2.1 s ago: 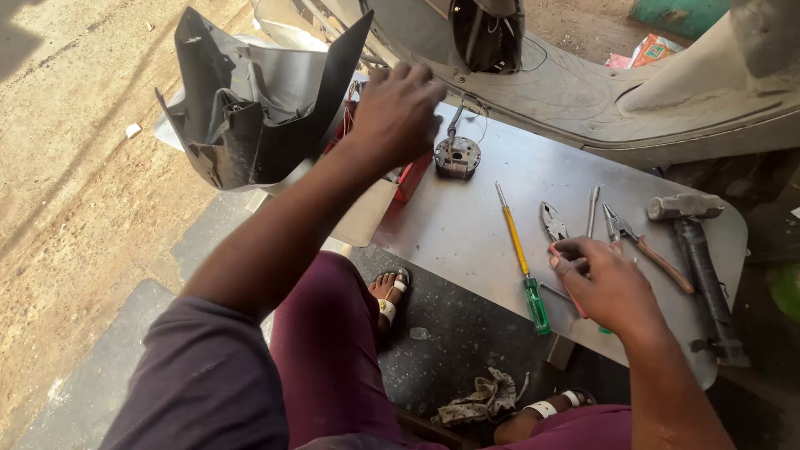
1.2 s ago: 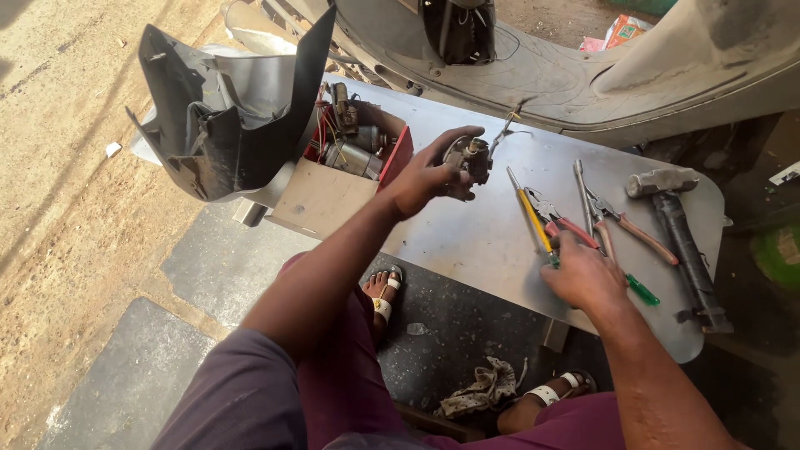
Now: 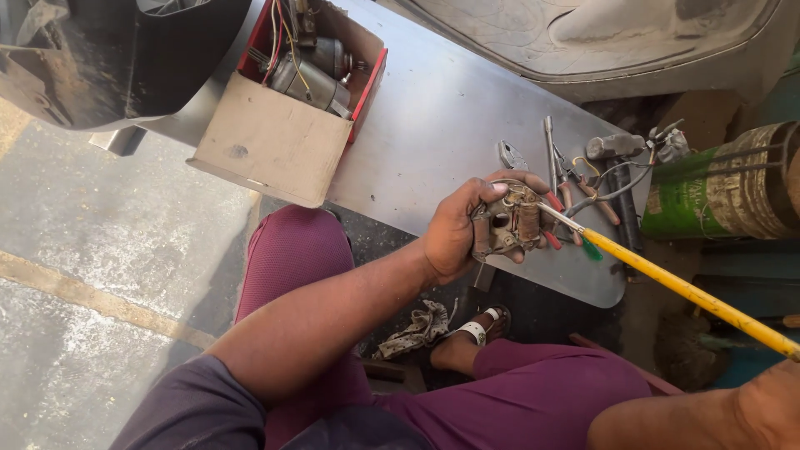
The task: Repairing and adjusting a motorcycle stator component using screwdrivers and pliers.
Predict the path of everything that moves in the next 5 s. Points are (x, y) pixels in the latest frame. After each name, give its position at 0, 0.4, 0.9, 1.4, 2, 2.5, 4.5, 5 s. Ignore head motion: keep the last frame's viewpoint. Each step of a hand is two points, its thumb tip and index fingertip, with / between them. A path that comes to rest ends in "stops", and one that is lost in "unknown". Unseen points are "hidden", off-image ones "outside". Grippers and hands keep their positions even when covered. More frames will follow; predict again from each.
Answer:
round stator plate with coils and wires: (506, 221) (504, 224) (511, 230) (505, 231) (474, 314) (450, 355) (432, 356) (440, 346)
long yellow screwdriver with green handle: (694, 295) (700, 301) (701, 307) (680, 321) (603, 424) (563, 409) hidden hidden
left hand: (495, 186)/(542, 184) (497, 191)/(541, 189) (500, 195)/(549, 195) (498, 215)/(533, 200) (469, 298)/(499, 291) (447, 336)/(466, 331) (436, 325)/(453, 337) (445, 316)/(465, 325)
right hand: (736, 340)/(763, 344) (715, 341)/(734, 346) (721, 313)/(720, 327) outside/(777, 334) (786, 430)/(765, 428) (674, 448)/outside unknown

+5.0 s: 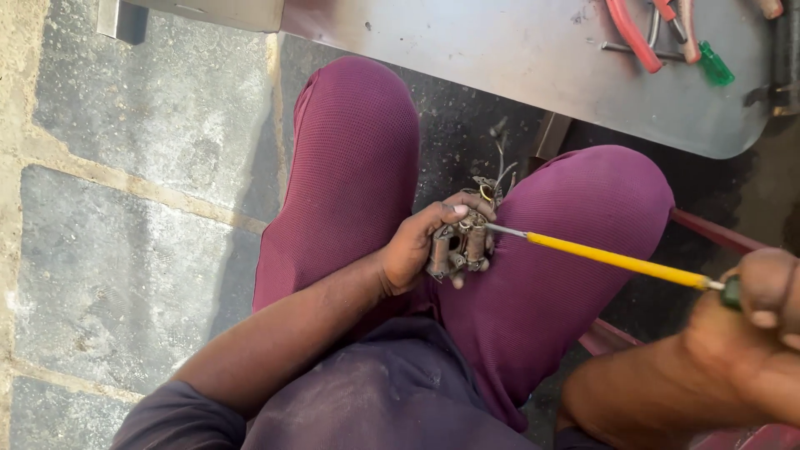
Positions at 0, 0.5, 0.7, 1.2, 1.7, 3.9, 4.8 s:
long yellow screwdriver with green handle: hidden (668, 316) (655, 315) (615, 318) (596, 335) (605, 316) hidden
left hand: (459, 210)/(492, 214) (435, 190)/(479, 204) (433, 194)/(478, 205) (440, 198)/(476, 203) (439, 200)/(474, 208) (456, 212)/(487, 218) unknown

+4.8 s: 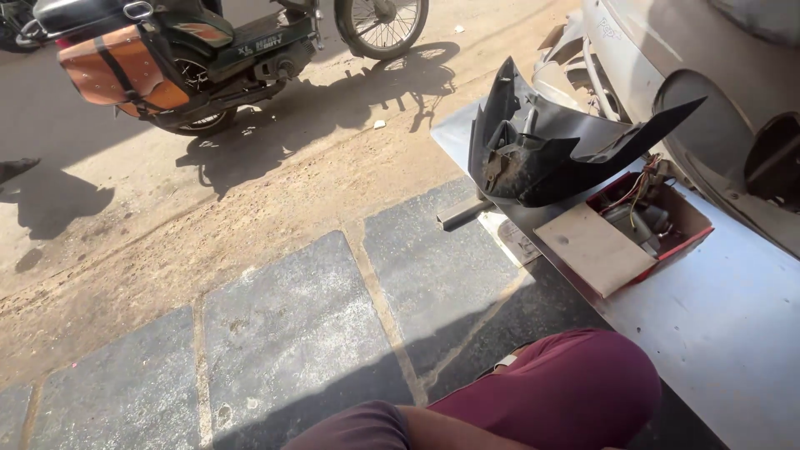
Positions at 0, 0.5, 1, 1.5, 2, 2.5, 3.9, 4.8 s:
round stator plate with coils and wires: hidden hidden (716, 393) (720, 385) (717, 388) (703, 383) (694, 383) (696, 381)
small metal screw: hidden hidden hidden (724, 370) (724, 376) (712, 371) (701, 371) (701, 368)

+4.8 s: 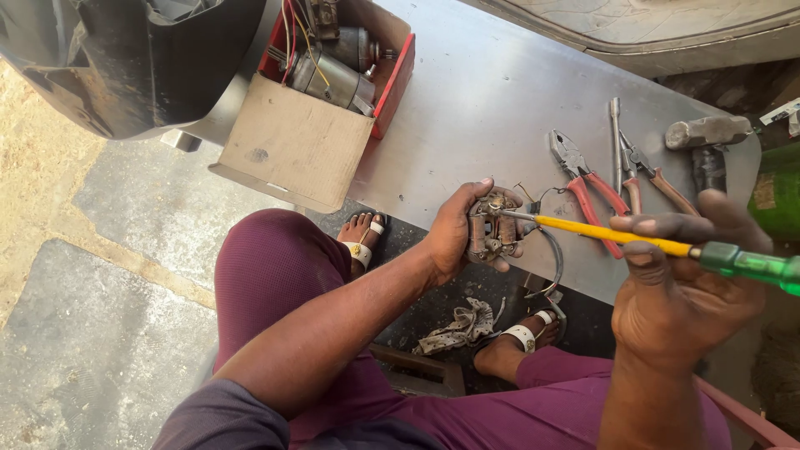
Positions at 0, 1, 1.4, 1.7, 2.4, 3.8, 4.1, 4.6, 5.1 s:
round stator plate with coils and wires: (495, 226) (500, 236) (500, 234) (499, 231) (505, 233) (504, 175) (500, 150) (473, 171) (478, 164)
long yellow screwdriver with green handle: (650, 243) (535, 219) (524, 225) (523, 228) (544, 214) (788, 277) outside (773, 361) (768, 443)
small metal screw: (495, 210) hidden hidden hidden hidden (766, 244) outside hidden hidden
left hand: (484, 180)/(520, 202) (488, 186)/(526, 216) (484, 186)/(521, 198) (483, 183)/(524, 200) (488, 183)/(530, 206) (505, 200)/(522, 155) (503, 181)/(503, 123) (451, 173)/(457, 143) (501, 310)/(500, 306)
right hand: (640, 238)/(696, 206) (504, 216)/(532, 214) (515, 226)/(524, 200) (514, 228)/(522, 202) (525, 219)/(535, 198) (789, 250)/(776, 237) outside outside outside

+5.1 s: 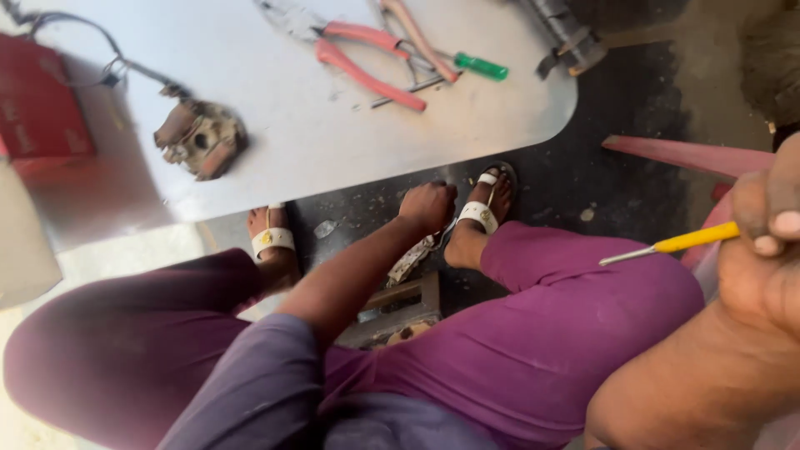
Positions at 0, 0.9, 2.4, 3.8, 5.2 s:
round stator plate with coils and wires: (201, 138) (201, 138) (201, 138) (201, 138) (249, 133)
long yellow screwdriver with green handle: (725, 231) (755, 210) (357, 141) (408, 143) (404, 67)
small metal screw: hidden (755, 180) (332, 143) (369, 161) (325, 132)
left hand: (449, 210)/(449, 206) (475, 222)/(479, 207) (290, 156)/(277, 105) (320, 207)/(292, 89) (273, 179)/(208, 114)
right hand: outside/(786, 242) (747, 200)/(773, 183) (338, 152)/(341, 123) (389, 166)/(389, 132) (378, 54)/(375, 49)

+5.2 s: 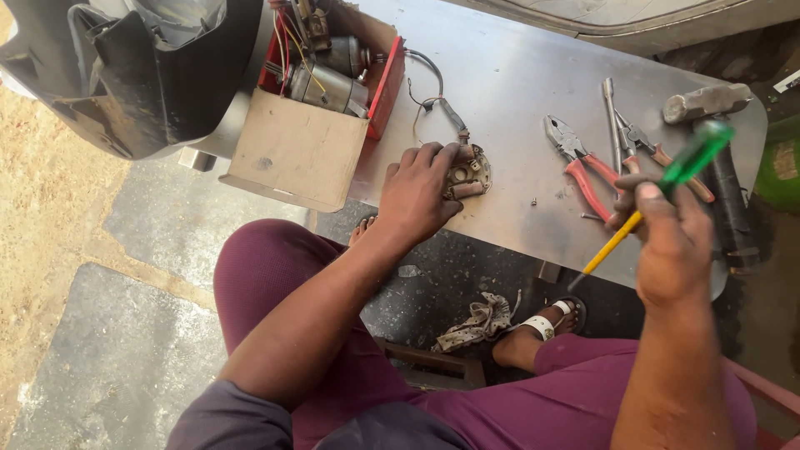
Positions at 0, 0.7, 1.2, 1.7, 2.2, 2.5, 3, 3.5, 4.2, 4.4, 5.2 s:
round stator plate with coils and wires: (464, 172) (499, 202) (497, 205) (498, 205) (495, 211) (495, 210) (497, 213) (496, 209) (501, 203) stops
long yellow screwdriver with green handle: (650, 206) (649, 246) (641, 232) (636, 241) (624, 258) (606, 258) (665, 260) (624, 261) (526, 224) (547, 236) (726, 277)
left hand: (459, 213)/(456, 146) (484, 243)/(496, 178) (487, 242)/(497, 217) (489, 244)/(498, 217) (501, 244)/(502, 227) (497, 249)/(500, 234) (484, 252)/(502, 219) (479, 244)/(497, 222) (485, 240)/(500, 216) (485, 238)/(500, 217) (471, 201)/(478, 182)
right hand: (642, 190)/(626, 183) (727, 258)/(726, 224) (702, 246)/(699, 224) (705, 252)/(692, 237) (799, 326)/(723, 294) (683, 294)/(703, 315) outside/(773, 311) outside/(724, 302) (663, 245)/(598, 256) (675, 248)/(643, 272) outside

